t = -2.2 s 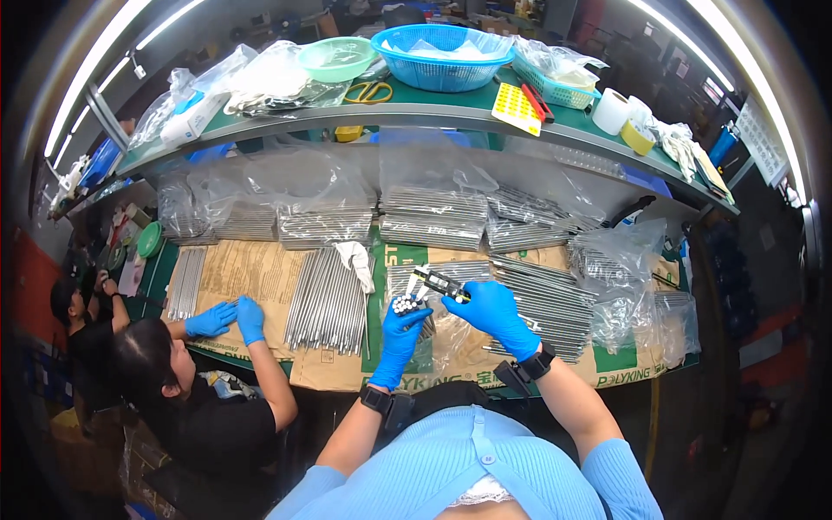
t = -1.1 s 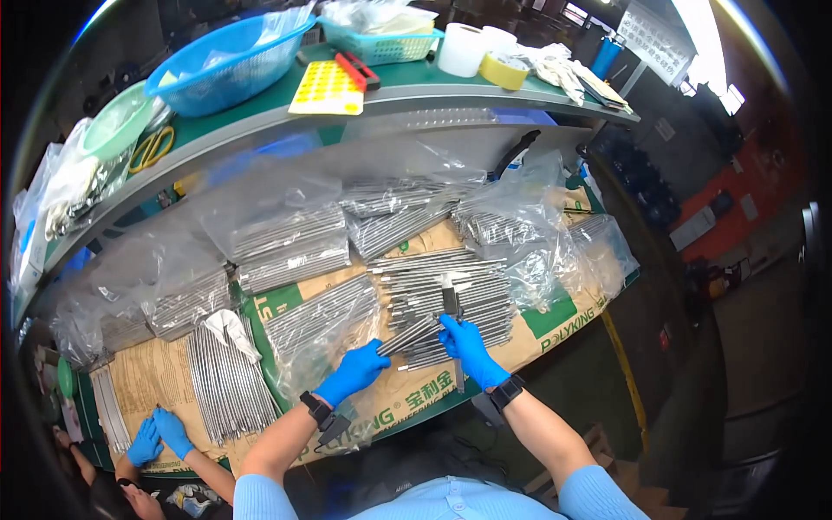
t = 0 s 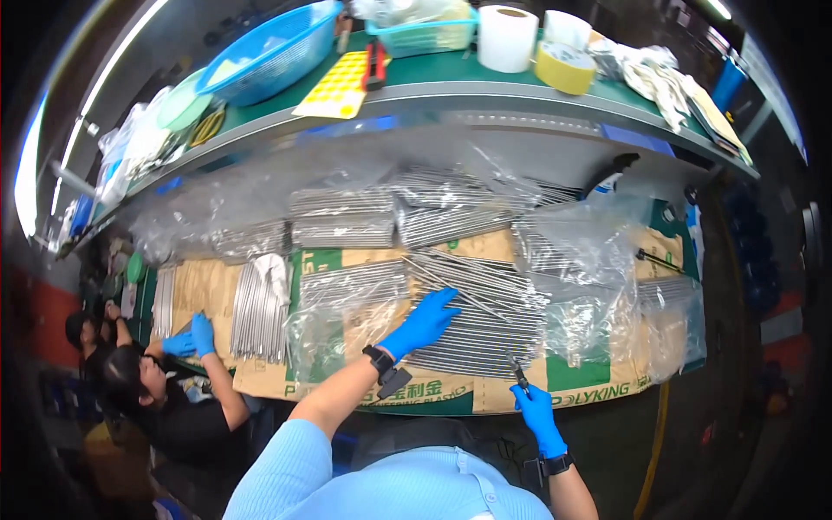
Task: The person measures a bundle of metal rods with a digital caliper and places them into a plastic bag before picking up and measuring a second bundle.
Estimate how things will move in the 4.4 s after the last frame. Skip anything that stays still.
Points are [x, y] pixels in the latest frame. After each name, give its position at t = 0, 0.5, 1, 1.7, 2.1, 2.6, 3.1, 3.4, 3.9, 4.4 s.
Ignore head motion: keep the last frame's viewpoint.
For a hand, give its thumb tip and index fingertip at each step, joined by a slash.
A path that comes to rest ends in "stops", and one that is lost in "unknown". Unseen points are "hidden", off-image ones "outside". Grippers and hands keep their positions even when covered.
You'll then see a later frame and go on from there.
digital caliper: [521, 378] [414, 379] [291, 410] [310, 401] [344, 399] [386, 375] [721, 187] [728, 123] hidden hidden
left hand: [446, 320]/[455, 311] [327, 391]/[330, 386] [252, 410]/[282, 386] [261, 392]/[286, 371] [310, 372]/[325, 366] [342, 345]/[356, 331] [325, 335]/[337, 330] [312, 362]/[322, 358] [319, 373]/[313, 369] [314, 380]/[306, 381]
right hand: [514, 389]/[512, 393] [413, 395]/[432, 392] [308, 422]/[298, 398] [372, 435]/[384, 421] [399, 446]/[401, 433] [451, 429]/[438, 421] [743, 264]/[724, 268] [739, 145]/[727, 146] [706, 196]/[691, 192] [488, 297]/[487, 296]

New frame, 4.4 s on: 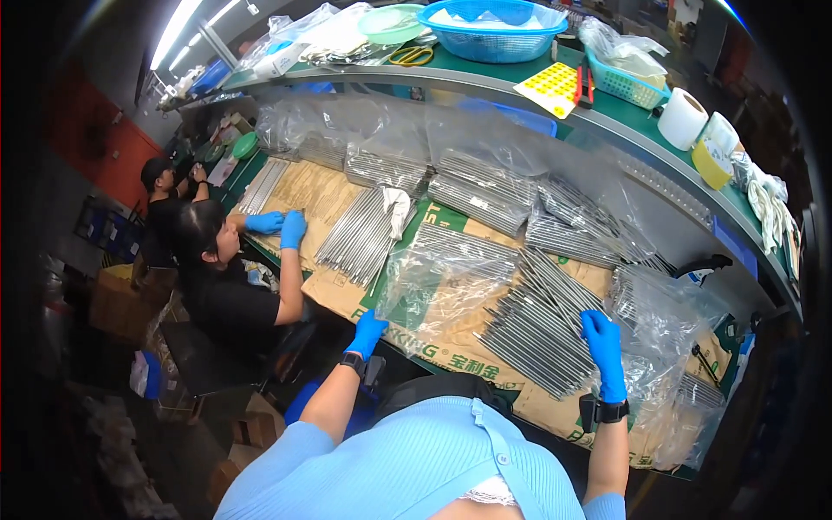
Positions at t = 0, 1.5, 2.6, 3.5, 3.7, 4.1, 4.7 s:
clear plastic bag: [446, 283] [443, 268] [448, 260] [443, 281] [431, 284] [435, 271] [443, 286]
large bundle of metal rods: [465, 253] [465, 253] [474, 253] [467, 273] [446, 286] [472, 241] [545, 316]
left hand: [391, 314]/[381, 310] [394, 274]/[392, 294] [393, 270]/[395, 286] [379, 292]/[383, 306] [364, 276]/[367, 292] [377, 243]/[376, 254] [392, 255]/[395, 264]
right hand: [586, 320]/[584, 319] [414, 288]/[408, 277] [458, 269]/[458, 258] [441, 284]/[441, 274] [419, 297]/[417, 286] [457, 245]/[466, 234] [574, 314]/[573, 314]

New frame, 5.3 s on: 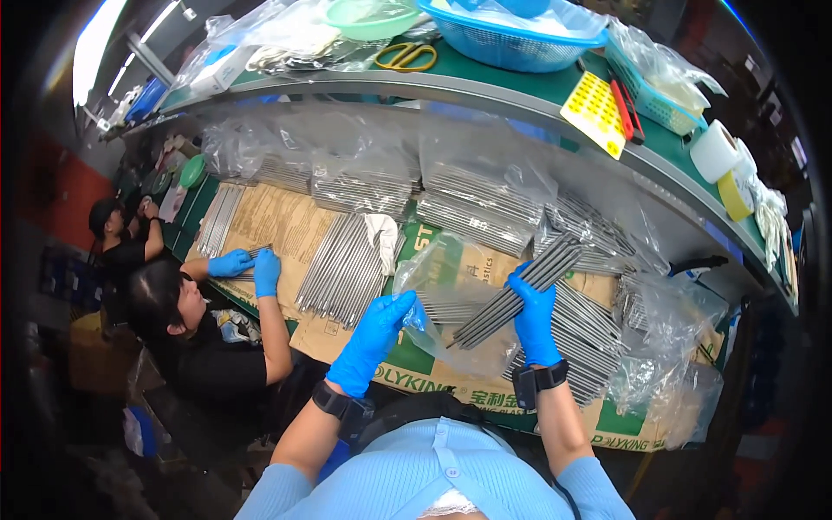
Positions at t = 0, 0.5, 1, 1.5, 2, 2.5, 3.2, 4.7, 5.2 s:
clear plastic bag: [455, 305] [460, 327] [458, 305] [459, 294] [446, 297] [449, 273] [458, 276] stops
large bundle of metal rods: [520, 291] [443, 339] [441, 300] [454, 310] [442, 297] [461, 298] stops
left hand: [409, 297]/[419, 315] [380, 313]/[391, 329] [395, 288]/[400, 309] [405, 300]/[371, 277] [433, 295]/[436, 298] [385, 269]/[394, 251] [402, 312]/[410, 309] [528, 411]/[525, 400] [457, 483]/[456, 472]
right hand: [513, 281]/[520, 272] [427, 344]/[423, 321] [424, 304]/[423, 291] [441, 307]/[437, 295] [444, 307]/[438, 301] [478, 272]/[470, 264] [533, 443]/[536, 437] [607, 480]/[611, 471] [610, 434]/[610, 426]

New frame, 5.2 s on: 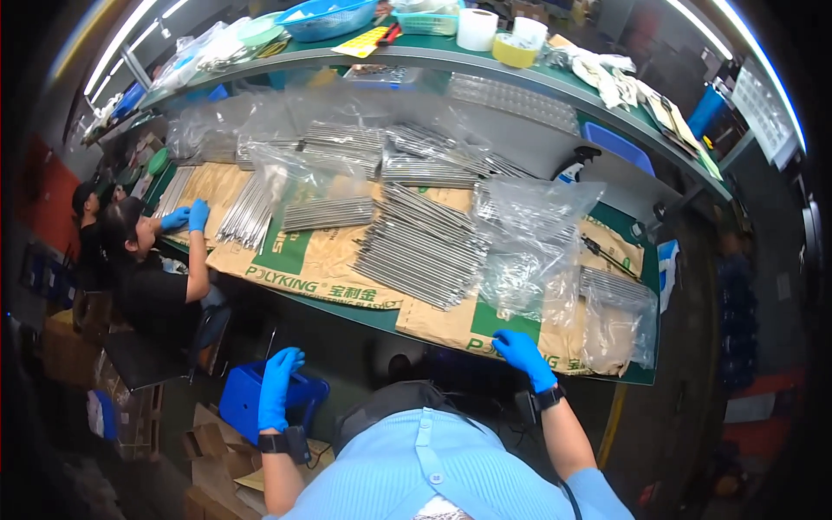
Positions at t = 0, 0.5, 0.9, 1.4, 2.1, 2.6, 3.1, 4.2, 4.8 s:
left hand: [297, 353]/[303, 349] [319, 344]/[325, 339] [314, 352]/[321, 350] [316, 441]/[322, 435] [228, 429]/[234, 425] [203, 395]/[211, 393] [198, 366]/[207, 363] [218, 261]/[221, 258] [209, 257]/[216, 255]
right hand: [494, 342]/[496, 336] [528, 299]/[518, 298] [520, 259]/[523, 268] [516, 275]/[518, 283] [474, 310]/[468, 313] [433, 342]/[428, 344] [433, 308]/[426, 307] [446, 264]/[440, 262] [405, 251]/[402, 252]

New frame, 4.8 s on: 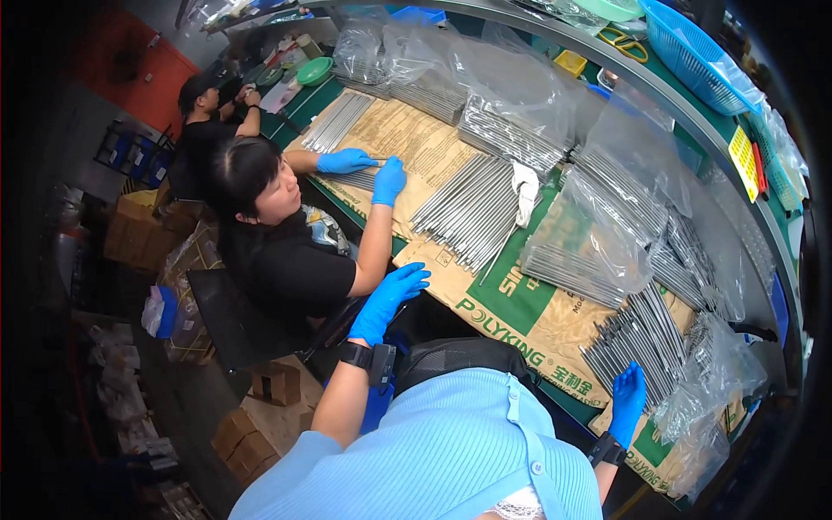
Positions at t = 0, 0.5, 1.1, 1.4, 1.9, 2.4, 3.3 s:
clear plastic bag: [588, 247] [588, 247] [588, 247] [588, 250] [606, 250] [600, 243] [600, 243]
left hand: [421, 277]/[425, 268] [406, 267]/[410, 256] [470, 252]/[475, 249] [561, 248]/[565, 208] [620, 202]/[617, 212] [545, 238]/[533, 206] [509, 292]/[504, 286]
right hand: [639, 368]/[633, 362] [570, 355]/[569, 348] [553, 425]/[557, 420] [504, 469]/[510, 467] [517, 475]/[522, 470] [566, 445]/[570, 440] [453, 480]/[450, 478]

